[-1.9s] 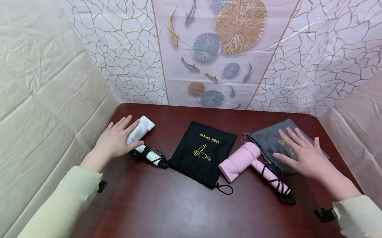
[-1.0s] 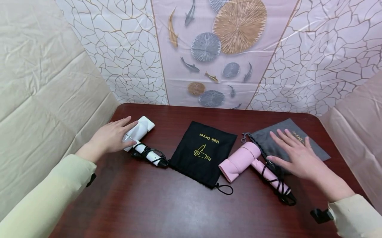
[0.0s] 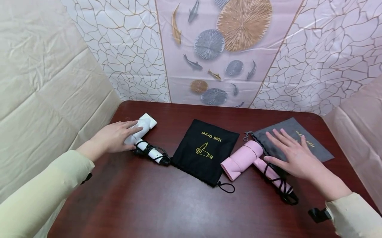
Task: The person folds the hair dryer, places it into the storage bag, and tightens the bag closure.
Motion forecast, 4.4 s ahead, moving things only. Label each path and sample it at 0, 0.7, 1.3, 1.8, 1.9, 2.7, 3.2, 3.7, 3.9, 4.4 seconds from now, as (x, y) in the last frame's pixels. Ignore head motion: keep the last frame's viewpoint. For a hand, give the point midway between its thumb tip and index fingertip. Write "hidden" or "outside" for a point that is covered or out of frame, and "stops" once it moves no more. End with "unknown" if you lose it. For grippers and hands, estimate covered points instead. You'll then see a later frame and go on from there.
black drawstring storage bag: (205, 151) (205, 151) (205, 151) (209, 149) (210, 149) (212, 147) stops
left hand: (143, 137) (140, 141) (139, 139) (139, 138) (139, 138) (136, 134) (132, 132) (132, 136) (131, 138) (138, 142)
right hand: (268, 145) (266, 145) (264, 146) (261, 148) (261, 148) unknown

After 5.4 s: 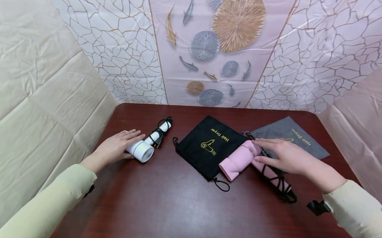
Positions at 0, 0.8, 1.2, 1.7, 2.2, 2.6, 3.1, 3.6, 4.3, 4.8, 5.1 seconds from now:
white folding hair dryer: (146, 143) (148, 145) (158, 142) (175, 141) (190, 144) (197, 145) (203, 146) (205, 145) (204, 145) (202, 144) (199, 146)
left hand: (143, 146) (144, 149) (153, 147) (170, 146) (185, 149) (191, 149) (197, 151) stops
right hand: (257, 149) (253, 149) (244, 144) (235, 135) (228, 129) (227, 126) (229, 120) (225, 117) (215, 113) (211, 114) (204, 116)

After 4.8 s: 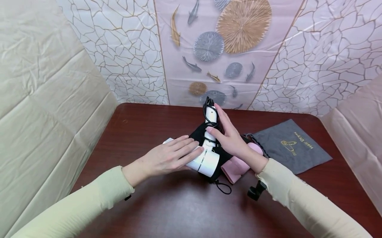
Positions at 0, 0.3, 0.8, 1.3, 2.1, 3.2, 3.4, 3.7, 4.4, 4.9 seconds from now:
white folding hair dryer: (205, 146) (203, 148) (201, 151) (197, 149) (172, 142) (162, 149) (161, 149) (159, 150) stops
left hand: (202, 156) (201, 154) (202, 155) (198, 152) (176, 150) (168, 156) (167, 156) (166, 155) (167, 157) (162, 156)
right hand: (214, 116) (208, 117) (205, 123) (205, 122) (215, 125) (206, 145) (205, 148) (204, 153) (199, 167) (200, 164)

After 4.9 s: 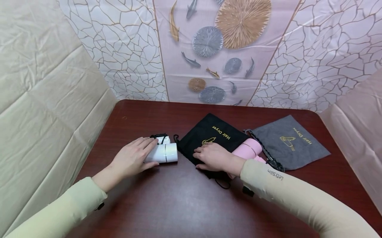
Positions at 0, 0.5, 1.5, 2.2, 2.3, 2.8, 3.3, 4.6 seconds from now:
white folding hair dryer: (157, 149) (157, 149) (159, 149) (162, 150) (163, 150) (161, 146) (172, 150) (185, 156)
black drawstring storage bag: (211, 144) (211, 143) (212, 140) (212, 139) (212, 139) (213, 137) stops
left hand: (162, 152) (157, 155) (162, 158) (168, 158) (167, 157) (167, 153) (177, 158) (189, 165)
right hand: (199, 161) (200, 156) (206, 142) (207, 138) (207, 138) (208, 133) (206, 128) (205, 133)

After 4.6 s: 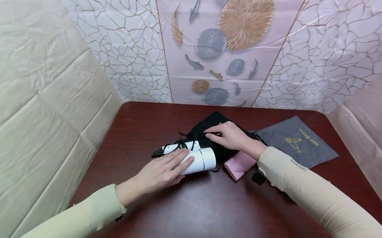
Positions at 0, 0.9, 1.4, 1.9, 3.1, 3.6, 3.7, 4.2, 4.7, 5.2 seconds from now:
white folding hair dryer: (188, 157) (187, 151) (186, 149) (185, 148) (189, 145) (191, 148) stops
left hand: (192, 165) (192, 158) (191, 155) (191, 154) (198, 150) (200, 153) (200, 153) (201, 152) (204, 149) (205, 151)
right hand: (209, 134) (211, 140) stops

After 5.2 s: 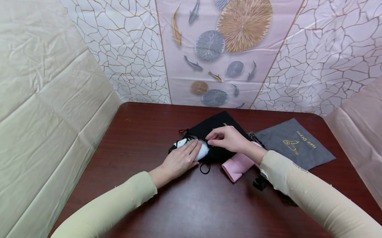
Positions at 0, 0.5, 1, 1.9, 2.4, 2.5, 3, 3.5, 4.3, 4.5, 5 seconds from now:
white folding hair dryer: (192, 149) (192, 150) (192, 149) (194, 148) (195, 146) (196, 146) (195, 148) (195, 147) (197, 145) (198, 143) (201, 142)
black drawstring storage bag: (218, 137) (218, 137) (217, 137) (221, 136) (219, 134) (220, 135) (220, 135) (220, 135) (221, 134) (223, 133) (227, 132)
left hand: (203, 152) (193, 155) (195, 154) (202, 150) (203, 146) (204, 147) (200, 152) (185, 145) (188, 142) (190, 140) (193, 139)

